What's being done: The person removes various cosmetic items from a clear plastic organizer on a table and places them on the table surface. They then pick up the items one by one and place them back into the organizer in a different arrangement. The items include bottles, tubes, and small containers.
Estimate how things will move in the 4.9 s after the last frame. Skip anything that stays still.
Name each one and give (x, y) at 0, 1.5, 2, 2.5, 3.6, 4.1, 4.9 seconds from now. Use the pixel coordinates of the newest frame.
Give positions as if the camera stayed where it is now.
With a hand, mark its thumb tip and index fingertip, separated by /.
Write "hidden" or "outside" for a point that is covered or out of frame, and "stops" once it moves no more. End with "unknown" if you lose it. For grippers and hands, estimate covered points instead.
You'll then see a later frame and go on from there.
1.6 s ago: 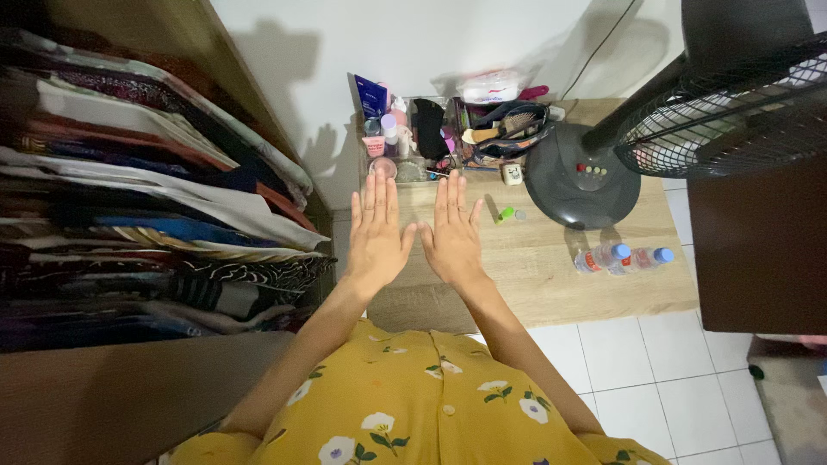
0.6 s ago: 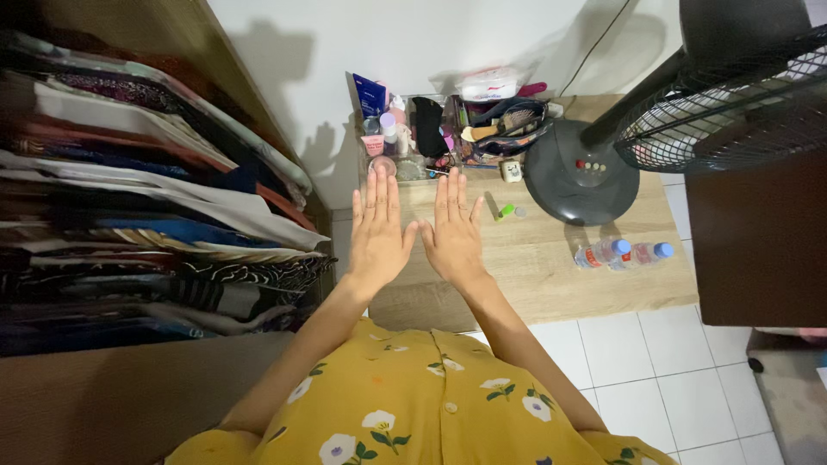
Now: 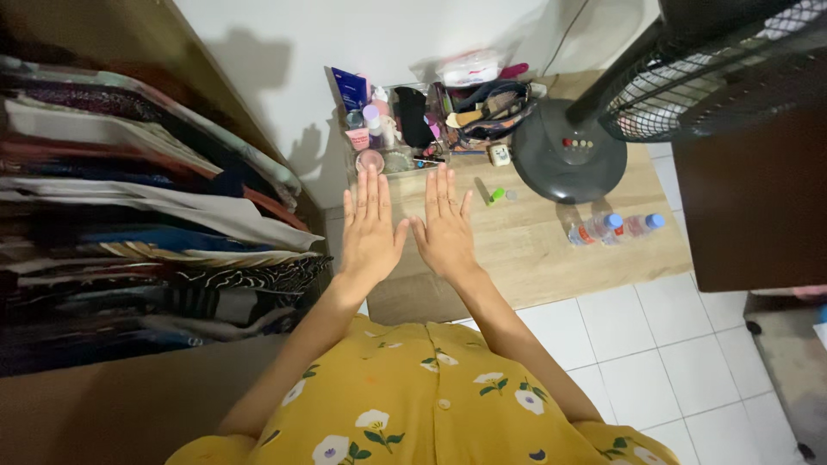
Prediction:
clear plastic organizer tray: (397, 136) (397, 136) (397, 136) (374, 136) (392, 213) (395, 219) (401, 214)
black drawstring pouch: (413, 118) (413, 118) (413, 118) (413, 118) (412, 182) (418, 180) (480, 214)
left hand: (407, 221)/(379, 175) (395, 269)/(383, 258) (380, 235)/(378, 241) (362, 170)/(371, 171) (387, 258)/(391, 257) (392, 266)/(400, 266) (352, 251)/(350, 253)
right hand: (412, 219)/(434, 173) (527, 213)/(531, 207) (520, 215)/(534, 201) (499, 221)/(504, 208) (408, 220)/(428, 196) (429, 202)/(440, 199) (477, 229)/(488, 218)

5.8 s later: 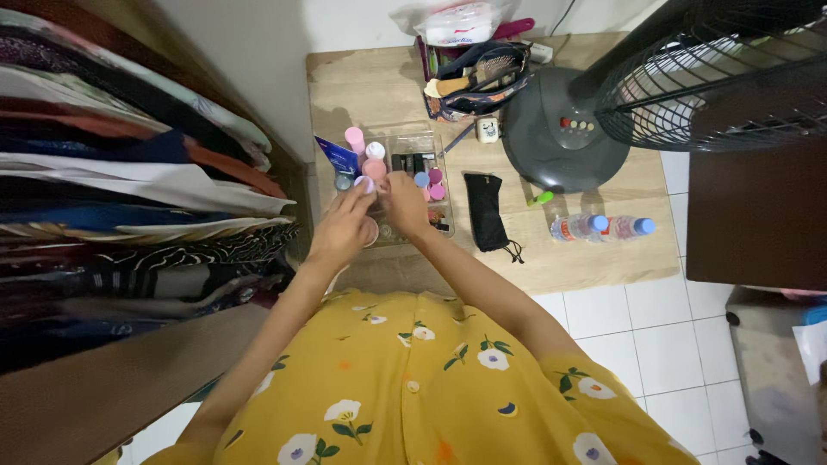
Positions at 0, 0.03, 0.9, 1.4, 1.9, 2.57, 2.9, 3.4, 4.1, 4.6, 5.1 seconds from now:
cream folded cloth: (386, 191) (386, 191) (477, 197) (454, 205) stops
clear bottle with lilac cap: (367, 186) (367, 186) (367, 186) (362, 190) (375, 187) (466, 152) stops
small pink tube: hidden hidden hidden hidden (343, 199) (343, 201) (342, 200) (358, 196) (487, 150) (482, 157) (482, 157)
small grey and white bottle: (344, 182) (344, 182) (344, 182) (344, 182) (344, 182) (344, 182) (344, 182) (342, 185) (341, 188) (339, 191) (352, 199)
left hand: (366, 224)/(372, 194) (365, 222)/(371, 193) (362, 202)/(362, 176) (359, 200)/(362, 176) (349, 202)/(336, 176) (346, 203)/(343, 194) (340, 203)/(341, 200) (345, 205)/(350, 196) (350, 195)/(333, 176) (346, 196)/(329, 173) (356, 213)/(345, 200)
right hand: (381, 193)/(386, 185) (382, 194)/(386, 185) (484, 181)/(485, 178) (390, 208)/(390, 185) (371, 198)/(376, 178) (455, 159)/(468, 143) (460, 163)/(484, 142) (358, 211)/(355, 180) (479, 152)/(489, 141) (484, 169)/(501, 154) (388, 220)/(385, 194)

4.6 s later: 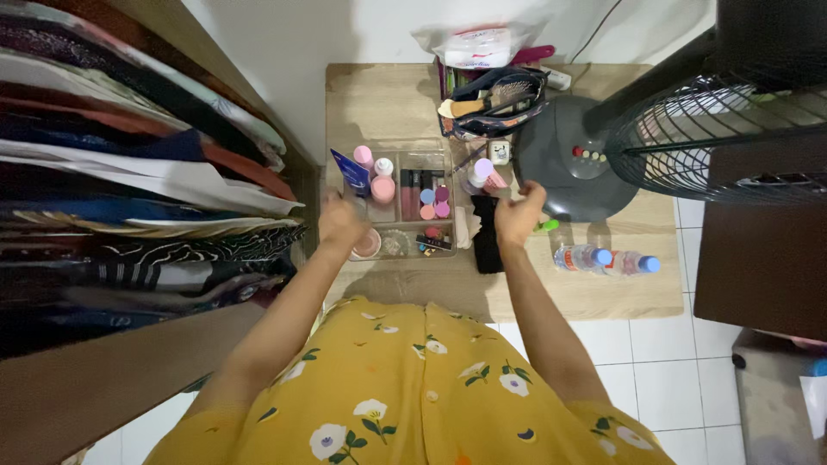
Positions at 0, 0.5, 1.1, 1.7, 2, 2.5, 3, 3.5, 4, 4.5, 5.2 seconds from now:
small grey and white bottle: (359, 207) (372, 217) (519, 223) (530, 220) (535, 219) (544, 216) stops
wide salmon-pink bottle: (382, 189) (382, 189) (382, 189) (382, 189) (382, 189) (391, 188) (436, 195) (532, 172) (523, 177) (532, 176) (532, 176)
dark blue tube: (351, 173) (351, 173) (371, 185) (366, 185) (367, 183) (365, 187) (385, 185) (456, 185) (466, 241) (523, 260) (569, 263)
slim bottle with pink cap: (363, 156) (363, 156) (363, 156) (363, 156) (363, 156) (363, 156) (363, 156) (363, 156) (363, 156) (363, 156) (383, 164)
left hand: (365, 212)/(350, 188) (375, 231)/(364, 217) (375, 198)/(368, 163) (348, 182)/(357, 169) (348, 183)/(354, 174) (346, 186)/(353, 180) (366, 179)/(368, 171) (436, 176)/(438, 169) (445, 235)/(456, 229) (468, 235)/(462, 203) (382, 170)/(387, 154)
right hand: (504, 195)/(523, 182) (406, 240)/(405, 215) (502, 226)/(516, 220) (522, 222)/(539, 212) (534, 215)/(539, 210) (397, 208)/(392, 177) (432, 207)/(446, 179) (527, 169)/(538, 154) (522, 187)/(532, 153) (501, 267)/(507, 247) (552, 260)/(559, 258)

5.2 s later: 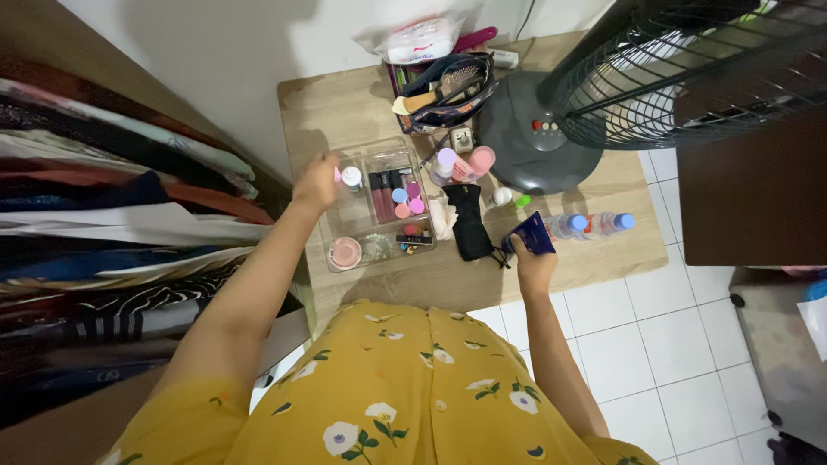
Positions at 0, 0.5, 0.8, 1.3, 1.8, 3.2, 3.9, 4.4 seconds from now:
slim bottle with pink cap: (335, 173) (318, 160) (341, 119) (373, 113) (370, 118) (368, 126) stops
small bottle with white cap: (351, 177) (351, 177) (351, 177) (346, 162) (393, 126) (397, 142) stops
round pink compact: (344, 253) (344, 253) (344, 253) (344, 253) (344, 253) (341, 255) (454, 272) (441, 272)
left hand: (335, 179)/(337, 163) (326, 163)/(311, 151) (350, 131)/(338, 112) (373, 119)/(371, 98) (371, 125)/(369, 109) (333, 274)/(323, 250) (359, 261)/(336, 248) (355, 263)/(335, 242)
right hand: (514, 237)/(522, 234) (510, 259)/(533, 255) (439, 237)/(441, 232) (353, 184)/(340, 169) (400, 136)/(397, 124) (339, 258)/(349, 246) (454, 273)/(467, 263) (445, 258)/(451, 254)

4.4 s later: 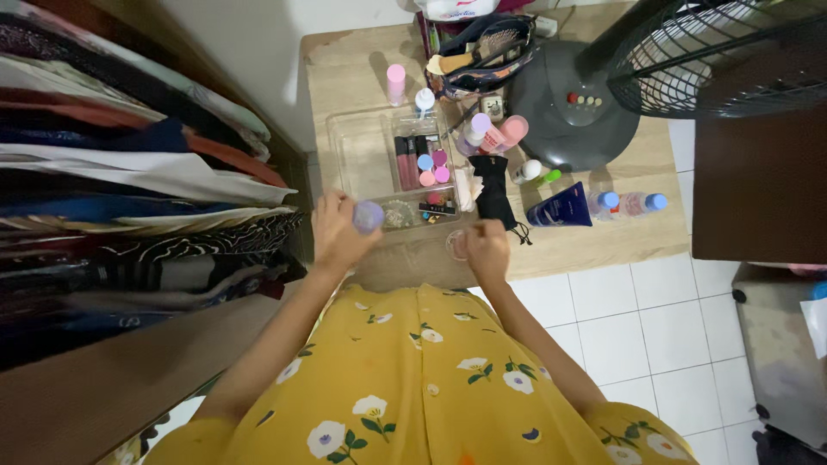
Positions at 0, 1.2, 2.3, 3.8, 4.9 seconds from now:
round lavender jar: (367, 216) (383, 266) (376, 268) stops
small clear jewelry box: (399, 214) (403, 217) (510, 271) (498, 251) (493, 243)
small box of colorful accessories: (437, 207) (437, 207) (441, 222) (414, 258) (424, 265)
left hand: (377, 229)/(358, 205) (389, 262)/(377, 233) (426, 224)/(420, 224) (400, 261)/(392, 261) (403, 260)/(403, 258)
right hand: (466, 230)/(473, 227) (399, 222)/(399, 205) (517, 267)/(519, 261) (506, 253)/(522, 243) (503, 253)/(508, 230)

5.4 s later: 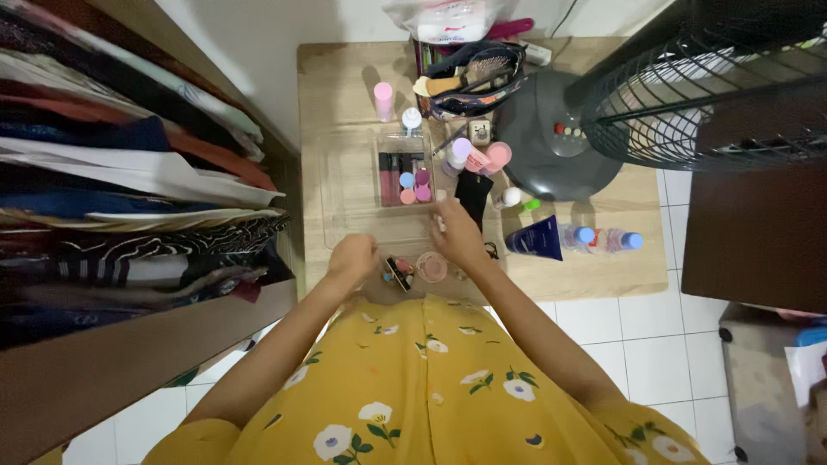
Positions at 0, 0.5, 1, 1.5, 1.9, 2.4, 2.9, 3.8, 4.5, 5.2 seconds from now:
blue and peach contact lens case: (407, 189) (407, 189) (410, 193) (374, 205) (352, 256) (350, 235) (352, 244) stops
pink and purple contact lens case: (423, 185) (425, 193) (427, 201) (429, 210) (424, 252) (415, 236) (401, 235) (396, 229) stops
left hand: (375, 256)/(372, 254) (384, 192)/(390, 177) (407, 197)/(405, 175) (368, 201)/(369, 187) (344, 248)/(344, 249) (345, 230)/(345, 232) (347, 243)/(338, 238) (346, 213)/(342, 211) (379, 191)/(383, 170) (380, 195)/(381, 177)
right hand: (434, 224)/(435, 213) (406, 187)/(405, 166) (415, 182)/(418, 169) (440, 205)/(441, 201) (433, 245)/(430, 247) (428, 231)/(427, 227) (409, 237)/(415, 230) (386, 157)/(413, 134) (375, 159)/(411, 140) (377, 157)/(397, 146)

